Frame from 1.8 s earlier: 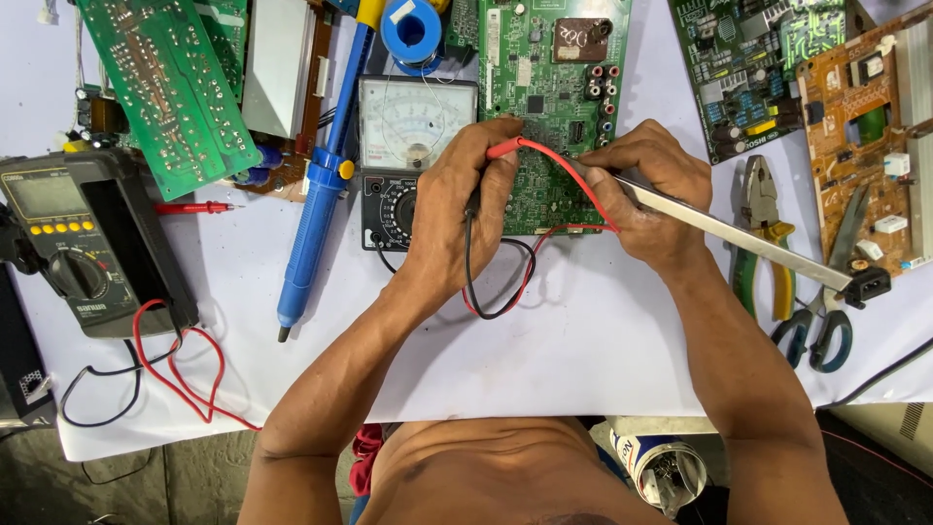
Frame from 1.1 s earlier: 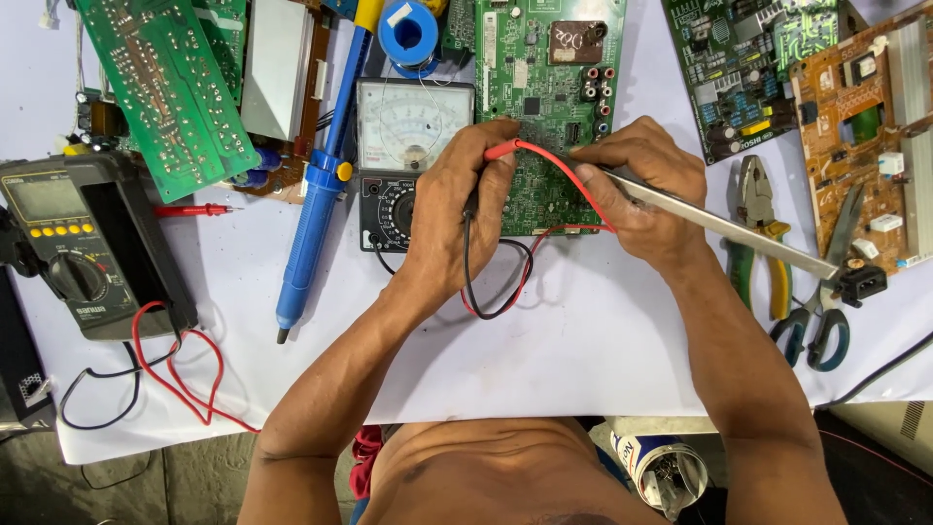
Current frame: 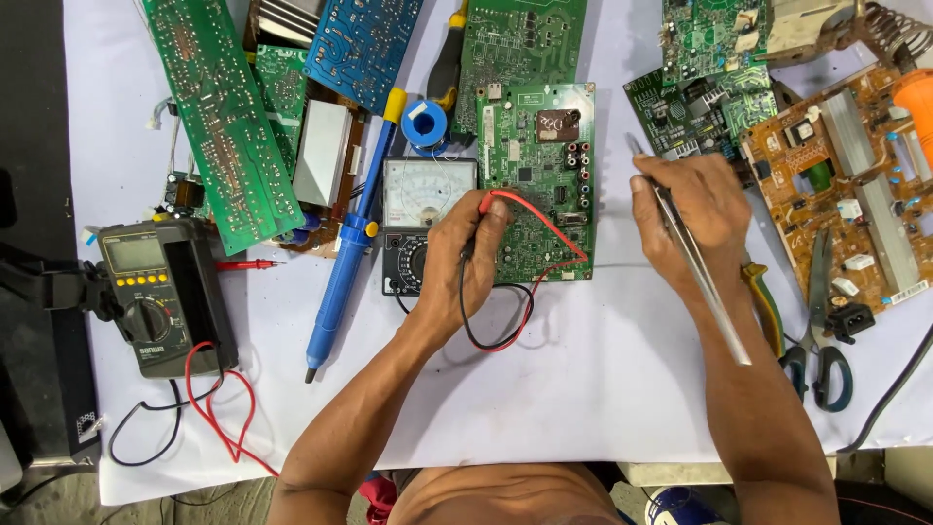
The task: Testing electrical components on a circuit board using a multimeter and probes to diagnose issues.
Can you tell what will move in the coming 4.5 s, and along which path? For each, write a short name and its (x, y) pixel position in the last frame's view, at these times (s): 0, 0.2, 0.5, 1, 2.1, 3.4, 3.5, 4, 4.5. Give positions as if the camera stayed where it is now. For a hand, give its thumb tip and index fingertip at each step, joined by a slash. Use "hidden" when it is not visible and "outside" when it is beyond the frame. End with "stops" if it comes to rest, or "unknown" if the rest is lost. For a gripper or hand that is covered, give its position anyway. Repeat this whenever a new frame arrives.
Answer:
long metal blade tool: (688, 251) (657, 219) (596, 200) stops
red multimeter probe with lead: (485, 203) (500, 220) (560, 250) (579, 223) (562, 216) (565, 210) stops
black multimeter probe with lead: (469, 245) (480, 261) (539, 289) (483, 250) (498, 232) (501, 244) (505, 250) (507, 253) (504, 240)
left hand: (495, 211)/(516, 217) (511, 217)/(529, 219) (543, 264)/(542, 262) (506, 225)/(519, 190) (520, 210)/(518, 198) (515, 204)/(513, 195) (512, 205)/(512, 197) (515, 203)/(511, 196) (519, 200)/(513, 191)
right hand: (643, 170)/(638, 166) (655, 167)/(640, 158) (568, 297)/(561, 226) (568, 226)/(565, 215) (543, 211)/(541, 201) (548, 198)/(549, 186) stops

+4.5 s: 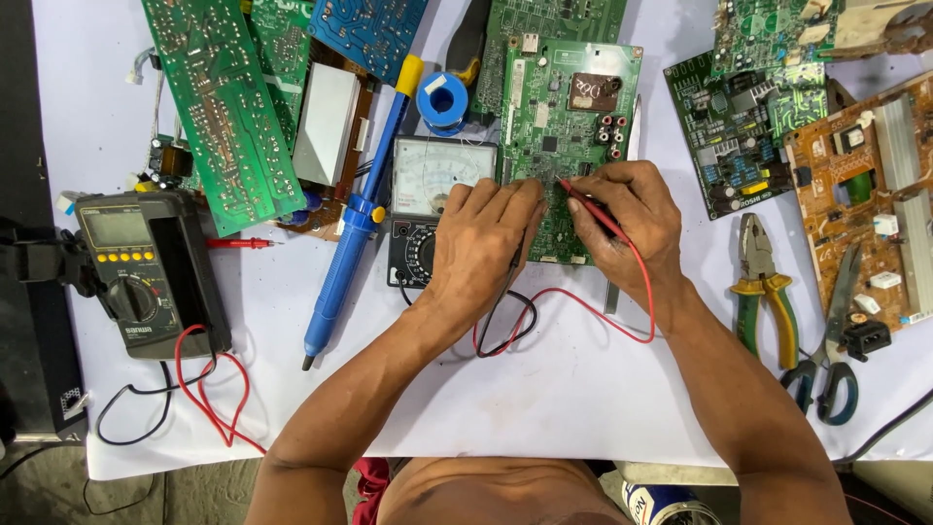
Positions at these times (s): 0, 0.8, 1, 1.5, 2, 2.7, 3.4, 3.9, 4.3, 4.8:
left hand: (543, 198)/(537, 187) (526, 204)/(539, 190) (535, 204)/(545, 193) (537, 201)/(548, 194) (538, 206)/(552, 197) (541, 204)/(553, 190) (546, 207)/(558, 190) (548, 205)/(562, 190) (537, 203)/(535, 193) (530, 203)/(531, 196)

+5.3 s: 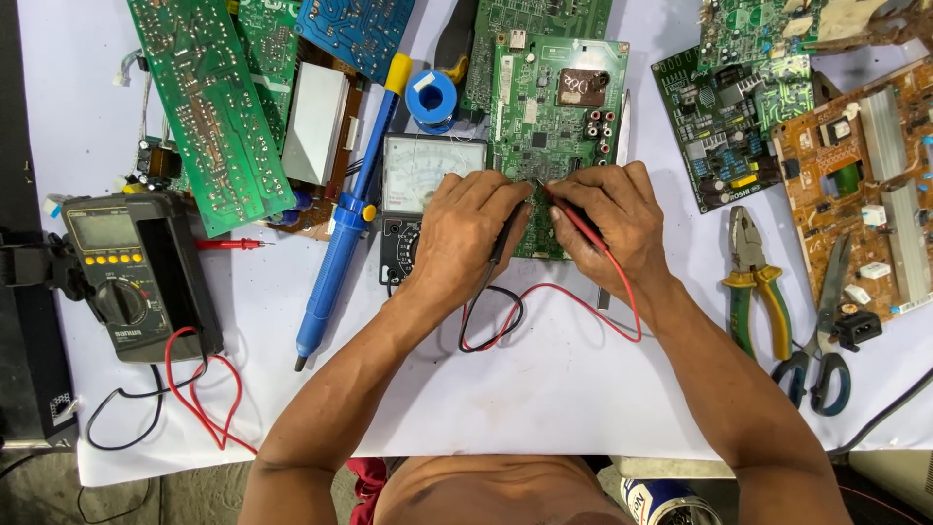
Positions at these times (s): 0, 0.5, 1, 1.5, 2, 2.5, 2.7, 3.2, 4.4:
red multimeter probe with lead: (576, 220) (573, 213) (572, 210) (577, 219) (587, 218) (593, 209) stops
left hand: (525, 202)/(532, 191) (515, 194)/(529, 173) (520, 202)/(535, 182) (520, 209)/(537, 190) (531, 209)/(548, 186) stops
right hand: (552, 204)/(548, 188) (552, 199)/(545, 174) (553, 196)/(548, 171) (553, 205)/(548, 186) (565, 201)/(564, 184) (571, 192)/(572, 177) stops

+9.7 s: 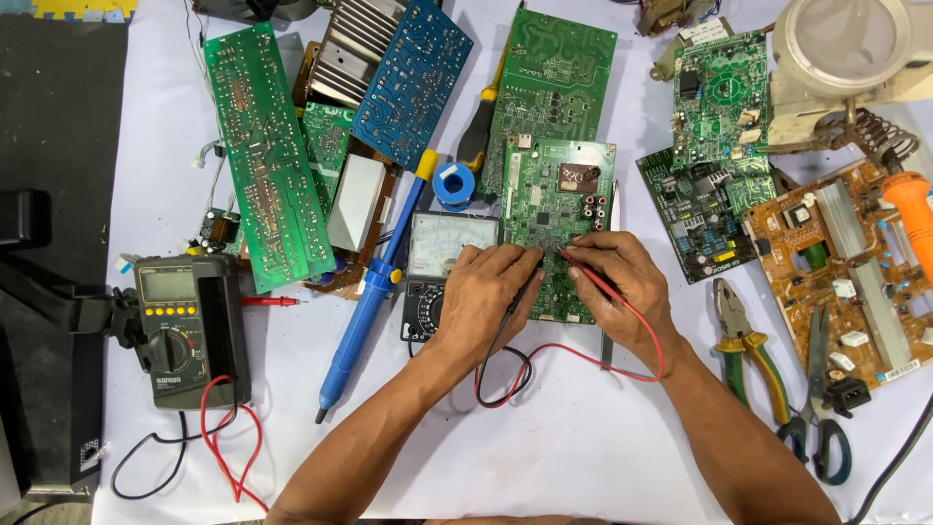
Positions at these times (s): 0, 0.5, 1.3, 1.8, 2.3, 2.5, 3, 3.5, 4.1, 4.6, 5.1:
black multimeter probe with lead: (520, 292) (525, 290) (526, 289) (527, 286) (526, 291) (522, 292) (546, 301) (540, 299) stops

